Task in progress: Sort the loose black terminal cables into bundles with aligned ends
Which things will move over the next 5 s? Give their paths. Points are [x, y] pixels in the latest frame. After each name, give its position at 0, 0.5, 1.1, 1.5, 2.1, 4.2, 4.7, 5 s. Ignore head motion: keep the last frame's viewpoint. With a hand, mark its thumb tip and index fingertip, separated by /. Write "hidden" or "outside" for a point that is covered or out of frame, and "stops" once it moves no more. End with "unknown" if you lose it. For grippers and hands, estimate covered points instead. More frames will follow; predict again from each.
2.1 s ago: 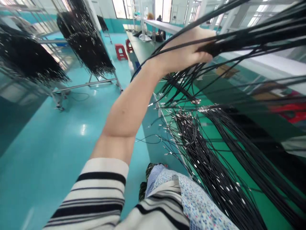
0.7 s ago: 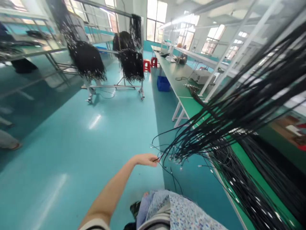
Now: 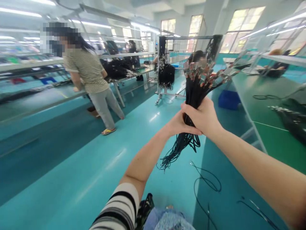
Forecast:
bundle of black terminal cables: [191, 115] [200, 111] [216, 125] [197, 127] [195, 130] [184, 138] [194, 137] [191, 138]
left hand: [203, 135]/[200, 119] [209, 95]/[203, 101] [215, 100]/[211, 104] [215, 100]/[210, 104] [197, 101]/[190, 106] [193, 109]/[187, 114] [217, 130]/[203, 131] [212, 126]/[201, 129]
right hand: [185, 105]/[185, 102] [218, 117]/[212, 101] [225, 133]/[221, 131] [198, 150]/[191, 142] [207, 163]/[197, 149] [199, 223]/[192, 202] [198, 148]/[196, 143] [201, 134]/[199, 128]

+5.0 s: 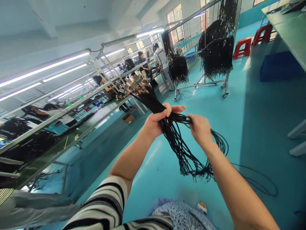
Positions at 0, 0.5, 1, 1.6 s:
bundle of black terminal cables: [170, 128] [180, 138] [175, 135] [168, 139]
left hand: [169, 111]/[166, 117] [180, 113]/[178, 119] [179, 117]/[177, 123] [172, 128]/[170, 126]
right hand: [192, 123]/[190, 116] [182, 142]/[180, 132] [180, 141]/[175, 132] [174, 129]/[174, 132]

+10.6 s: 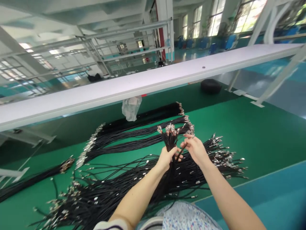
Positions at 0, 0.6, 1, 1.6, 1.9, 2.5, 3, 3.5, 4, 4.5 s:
bundle of black terminal cables: [171, 163] [158, 178] [149, 178] [154, 178] [154, 177] [154, 180] stops
left hand: [179, 146]/[179, 148] [162, 159]/[163, 162] [149, 158]/[151, 159] [157, 161]/[160, 162] [154, 156]/[156, 156] [156, 165]/[160, 164] [155, 162]/[158, 161] [158, 165]/[161, 165] [154, 168]/[159, 168] [153, 163]/[156, 161]
right hand: [186, 139]/[185, 135] [158, 142]/[160, 144] [158, 148]/[162, 143] [150, 150]/[153, 151] [157, 147]/[160, 148] [151, 156]/[154, 156] [155, 150]/[160, 150] unknown

